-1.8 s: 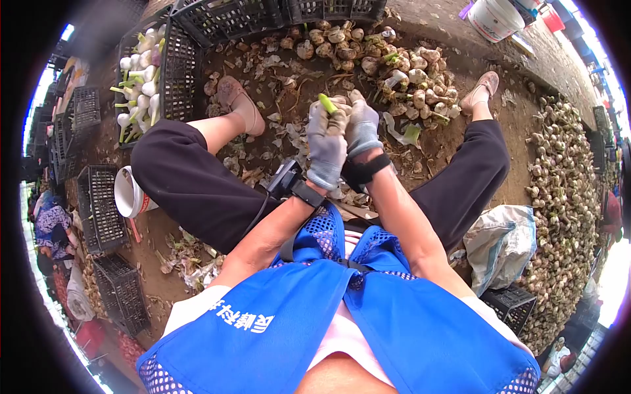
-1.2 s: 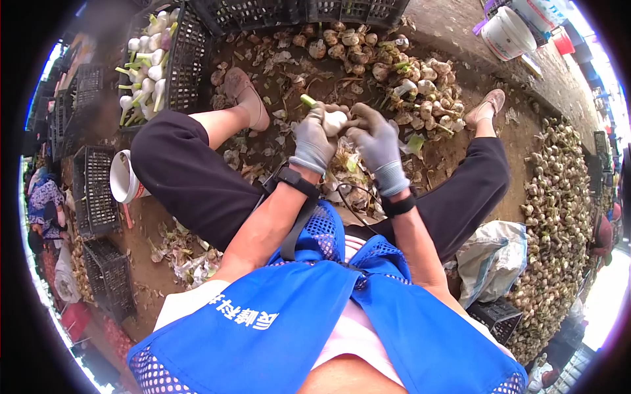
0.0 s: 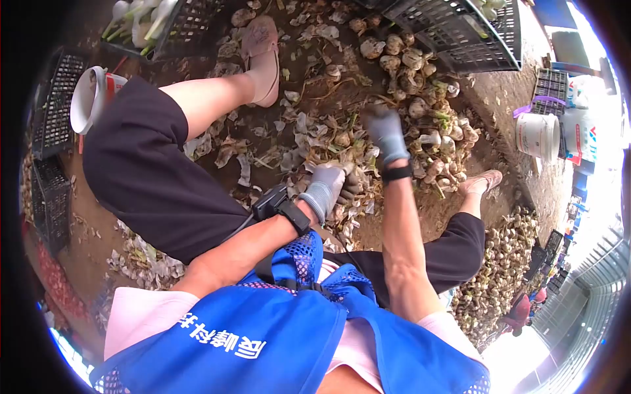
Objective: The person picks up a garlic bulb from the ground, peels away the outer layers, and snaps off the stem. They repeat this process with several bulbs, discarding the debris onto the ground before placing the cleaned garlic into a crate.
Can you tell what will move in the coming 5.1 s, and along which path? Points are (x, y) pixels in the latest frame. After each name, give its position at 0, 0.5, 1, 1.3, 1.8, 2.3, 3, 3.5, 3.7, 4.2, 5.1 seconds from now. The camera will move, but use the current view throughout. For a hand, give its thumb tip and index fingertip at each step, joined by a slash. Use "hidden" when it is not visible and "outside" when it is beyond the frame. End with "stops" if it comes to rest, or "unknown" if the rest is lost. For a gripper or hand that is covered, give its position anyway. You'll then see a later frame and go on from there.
garlic bulb with green stem: hidden (349, 148) (388, 190) (396, 201) (377, 189) (391, 197) (378, 191) (374, 192) (355, 169) (364, 168) (368, 118)
left hand: (351, 163)/(353, 179) (333, 141)/(338, 146) (394, 188)/(399, 180) (392, 194)/(400, 186) (368, 166)/(377, 174) (403, 192)/(397, 190) (388, 180)/(390, 173) (379, 177)/(391, 179) (361, 154)/(369, 153) (363, 149)/(378, 151) (330, 135)/(329, 135)
right hand: (364, 115)/(362, 108) (348, 150)/(351, 134) (408, 193)/(401, 187) (410, 205)/(405, 197) (390, 197)/(389, 188) (381, 209)/(381, 199) (389, 222)/(389, 213) (380, 184)/(381, 178) (392, 192)/(391, 186) (359, 195)/(363, 178) (378, 118)/(376, 123)

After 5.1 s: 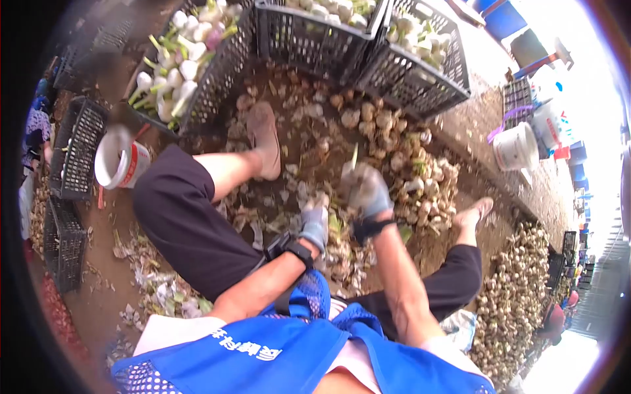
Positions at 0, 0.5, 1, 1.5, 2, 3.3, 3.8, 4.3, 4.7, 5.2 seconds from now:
small garlic bulb with stem: (322, 146) (337, 169) (356, 200) (373, 222) (368, 224) (375, 225) (367, 213) (151, 339) outside hidden
left hand: (325, 195)/(326, 196) (330, 197)/(326, 198) (346, 195)/(356, 195) (374, 218)/(381, 215) (369, 213)/(373, 219) (370, 216)/(377, 235) (357, 222)/(368, 221) (146, 346)/(142, 338) outside outside
right hand: (359, 172)/(358, 176) (321, 153)/(319, 137) (370, 209)/(364, 200) (394, 232)/(387, 228) (393, 235)/(386, 229) (386, 248)/(385, 243) (387, 241)/(381, 223) (367, 222)/(357, 219) (371, 218)/(361, 216) (365, 229)/(359, 224)

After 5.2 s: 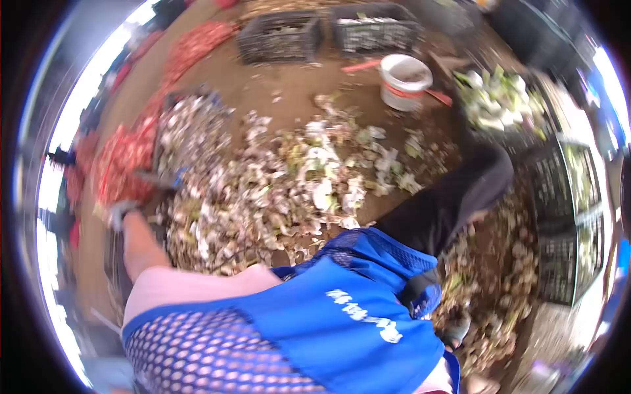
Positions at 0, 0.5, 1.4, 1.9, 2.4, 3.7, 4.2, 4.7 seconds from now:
white garlic bulb with stem: hidden hidden (506, 305) (494, 308) (484, 300) (493, 296) stops
left hand: (127, 199)/(120, 199) (407, 65)/(418, 63) (505, 287)/(504, 288) (497, 307)/(503, 304) (493, 291)/(493, 298) (510, 282)/(503, 293) (503, 290)/(500, 295) (498, 299)/(497, 294)
right hand: (459, 308)/(459, 303) (483, 327)/(486, 325) (511, 321)/(511, 314) (498, 320)/(498, 315) (482, 310)/(483, 305) (481, 320)/(487, 315) (497, 305)/(494, 298) (485, 302)/(483, 299)

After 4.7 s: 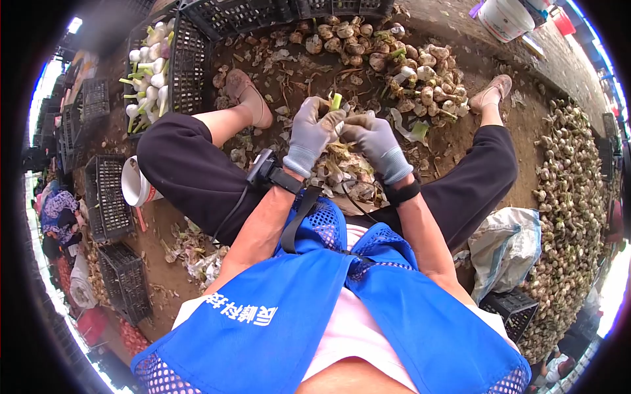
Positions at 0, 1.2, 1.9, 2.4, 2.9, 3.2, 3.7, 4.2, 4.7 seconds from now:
white garlic bulb with stem: (336, 120) (310, 119) (338, 121) (317, 118) (361, 9) hidden hidden hidden hidden
large garlic bulb with thick stem: hidden hidden hidden hidden hidden hidden (348, 74) (344, 107) (347, 123)
left hand: (341, 111)/(335, 111) (293, 96)/(309, 96) (334, 114)/(335, 106) (304, 106)/(311, 103) (335, 136)/(332, 138) (331, 120)/(330, 105) (315, 98)/(320, 95) (348, 105)/(343, 87) (329, 102)/(344, 106)
right hand: (346, 129)/(344, 129) (342, 132)/(341, 121) (337, 130)/(332, 123) (322, 135)/(321, 105) (376, 17)/(367, 12) (411, 36)/(413, 33) (368, 66)/(360, 62) (366, 99)/(362, 100) (362, 126)/(361, 120)

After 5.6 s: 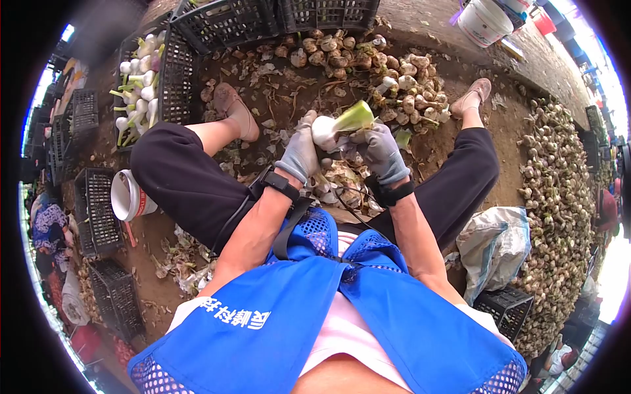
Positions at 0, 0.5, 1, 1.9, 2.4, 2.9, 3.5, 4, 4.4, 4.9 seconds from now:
large garlic bulb with thick stem: (327, 131) (325, 123) (336, 137) (320, 128) (330, 132) (309, 123) (324, 127) (324, 132) (321, 134) hidden
left hand: (311, 113)/(330, 121) (321, 113)/(322, 108) (329, 121)/(338, 121) (322, 113)/(326, 113) (332, 120)/(330, 115) (293, 102)/(311, 104) (323, 111)/(329, 104) (323, 114)/(326, 114) (313, 123)/(318, 121) (291, 121)/(301, 124)
right hand: (355, 136)/(348, 130) (356, 134)/(354, 122) (372, 120)/(362, 116) (333, 121)/(331, 125) (344, 136)/(341, 127) (341, 138)/(333, 129) (341, 120)/(335, 126) (339, 138)/(339, 130) (319, 141)/(314, 128) (369, 6)/outside

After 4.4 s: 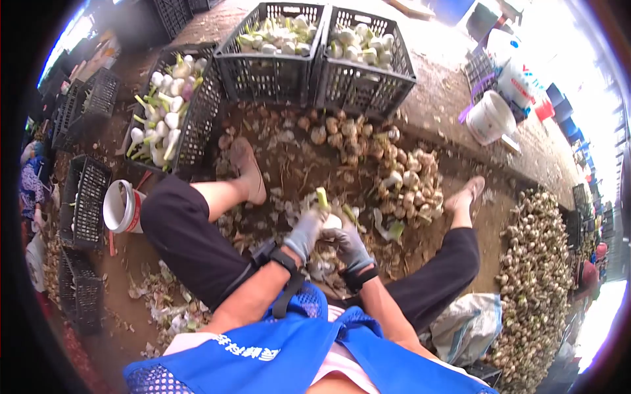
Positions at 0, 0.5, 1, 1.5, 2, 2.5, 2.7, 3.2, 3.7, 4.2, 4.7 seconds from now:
large brownish garlic bulb with stem: hidden hidden (393, 171) (336, 217) (351, 218) (349, 221) (350, 219) (343, 221) (346, 218) (352, 224) (344, 229)
left hand: (324, 209)/(329, 207) (304, 201)/(312, 205) (323, 210)/(328, 214) (330, 204)/(339, 202) (350, 215)/(350, 198) (347, 213)/(349, 206) (350, 212)/(346, 203) (330, 201)/(350, 217) (340, 209)/(347, 211) (351, 221)/(352, 213) (348, 217)/(353, 214)
right hand: (329, 229)/(325, 213) (401, 111)/(398, 103) (386, 180)/(396, 175) (344, 218)/(340, 203) (373, 215)/(366, 212) (366, 231)/(364, 220) (366, 231)/(365, 222) (362, 219)/(358, 211) (363, 227)/(359, 222) (367, 229)/(362, 223) (368, 221)/(364, 214)

